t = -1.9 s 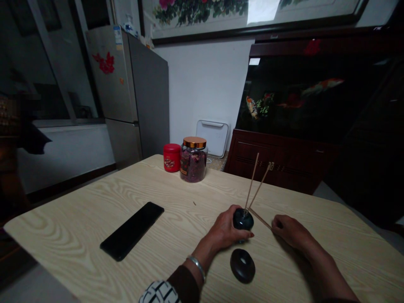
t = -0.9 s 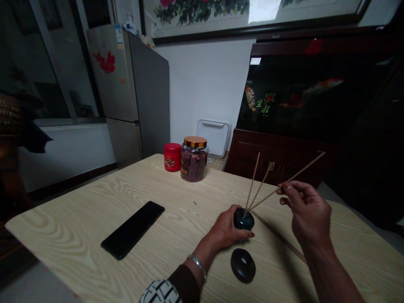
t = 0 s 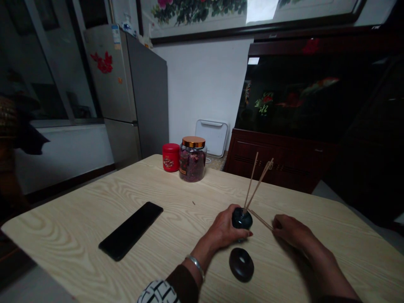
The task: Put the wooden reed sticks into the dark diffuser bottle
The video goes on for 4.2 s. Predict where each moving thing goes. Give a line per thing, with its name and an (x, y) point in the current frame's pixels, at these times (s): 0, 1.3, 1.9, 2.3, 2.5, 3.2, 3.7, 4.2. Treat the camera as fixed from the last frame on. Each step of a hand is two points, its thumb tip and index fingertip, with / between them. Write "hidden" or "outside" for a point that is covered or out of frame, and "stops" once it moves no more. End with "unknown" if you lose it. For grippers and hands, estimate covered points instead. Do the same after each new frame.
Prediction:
wooden reed stick: (275, 231) (287, 183) (253, 185) hidden hidden hidden hidden hidden
wooden reed stick: hidden hidden hidden (274, 232) (274, 233) (291, 197) (290, 180) (263, 184)
right hand: (277, 231)/(276, 230) (287, 182)/(288, 178) (255, 198)/(255, 199) (275, 231)/(274, 231) (275, 230)/(273, 232) (293, 192)/(293, 189) (282, 184)/(284, 182) (256, 198)/(257, 199)

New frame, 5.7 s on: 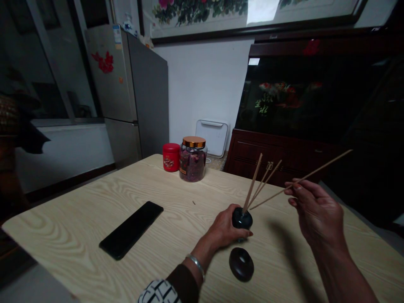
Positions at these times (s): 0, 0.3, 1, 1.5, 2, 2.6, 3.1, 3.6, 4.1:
dark glass diffuser bottle: (242, 222) (242, 222) (241, 220) (243, 212) (248, 201) (248, 201) (248, 201) (247, 201) (244, 216)
wooden reed stick: (300, 180) (283, 180) hidden hidden hidden hidden hidden hidden hidden
left hand: (254, 238)/(243, 211) (253, 237)/(243, 211) (252, 237)/(244, 211) (243, 232)/(231, 198) (236, 220)/(235, 204) (284, 206)/(254, 133) (280, 221)/(257, 156) (236, 213)/(235, 208) (247, 231)/(237, 201)
right hand: (292, 184)/(294, 181) (275, 187)/(276, 184) (245, 214)/(247, 202) (242, 210)/(243, 203) unknown

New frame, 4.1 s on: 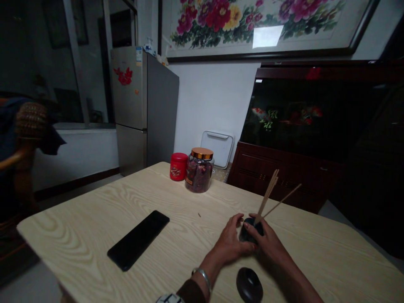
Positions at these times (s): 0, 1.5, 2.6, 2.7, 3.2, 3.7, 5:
dark glass diffuser bottle: (251, 232) (249, 239) stops
round dark lid with a hole: (249, 285) (276, 232) (259, 222) (258, 223) (254, 223) stops
left hand: (254, 249)/(244, 216) (259, 257)/(252, 228) (260, 258)/(253, 227) (260, 257)/(253, 227) (257, 257)/(252, 230) stops
right hand: (249, 221)/(249, 214) (271, 241)/(271, 222) (254, 231)/(255, 208) (259, 232)/(253, 212) (247, 226)/(252, 217) (275, 211)/(273, 207) (251, 228)/(250, 215)

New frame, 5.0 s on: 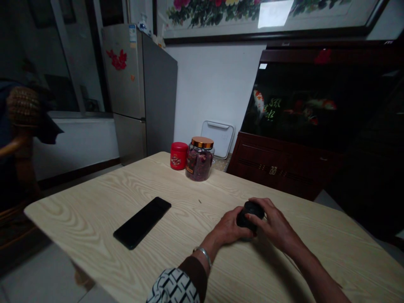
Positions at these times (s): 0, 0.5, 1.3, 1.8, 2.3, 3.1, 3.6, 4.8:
dark glass diffuser bottle: (246, 223) (248, 226) (270, 244) (270, 244) (258, 234) (248, 225) stops
round dark lid with a hole: (254, 210) (254, 211) (274, 222) (274, 222) (253, 210) (254, 211) (256, 211) (257, 203)
left hand: (255, 237)/(251, 215) (255, 243)/(250, 211) (241, 144)/(243, 189) (247, 174)/(239, 204) unknown
right hand: (250, 213)/(249, 201) (250, 215)/(251, 201) outside/(398, 223) (339, 185)/(326, 225) (245, 212)/(252, 207) (252, 222)/(248, 198) (254, 224)/(246, 199) (264, 214)/(250, 197)

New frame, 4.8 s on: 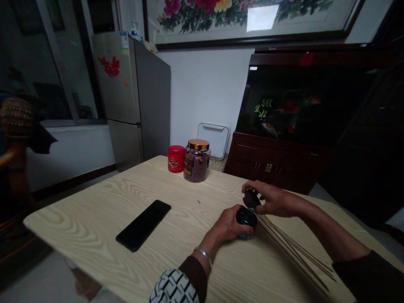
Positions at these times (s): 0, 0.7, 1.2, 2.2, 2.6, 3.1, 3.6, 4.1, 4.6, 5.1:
round dark lid with a hole: (252, 199) (246, 254) stops
wooden reed stick: hidden hidden (284, 234) (277, 184) (250, 184) stops
wooden reed stick: hidden hidden hidden hidden hidden (275, 223) (283, 197) (288, 180) (270, 186) (270, 186)
right hand: (258, 209)/(245, 194) (247, 267)/(253, 251) (288, 235)/(289, 241) (266, 193)/(268, 195) (264, 205)/(263, 209) (275, 228)/(274, 233) (280, 204)/(279, 202) (277, 183)/(278, 181) (267, 222)/(266, 225) (272, 227)/(270, 229)

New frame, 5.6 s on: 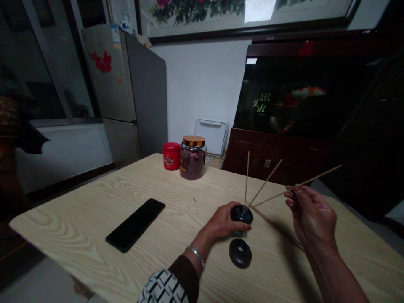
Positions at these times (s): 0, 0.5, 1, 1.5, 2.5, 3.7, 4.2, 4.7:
wooden reed stick: (297, 186) (267, 184) (264, 187) stops
wooden reed stick: hidden hidden (280, 229) (280, 230) (298, 189) (268, 183) stops
wooden reed stick: hidden hidden hidden hidden hidden (277, 232) (297, 203) (296, 186)
right hand: (293, 188)/(297, 188) (261, 192)/(264, 191) (282, 226)/(279, 227) (281, 226)/(279, 229) (286, 194)/(290, 193) (279, 229)/(277, 233) (299, 212)/(296, 204) (289, 189)/(294, 188)

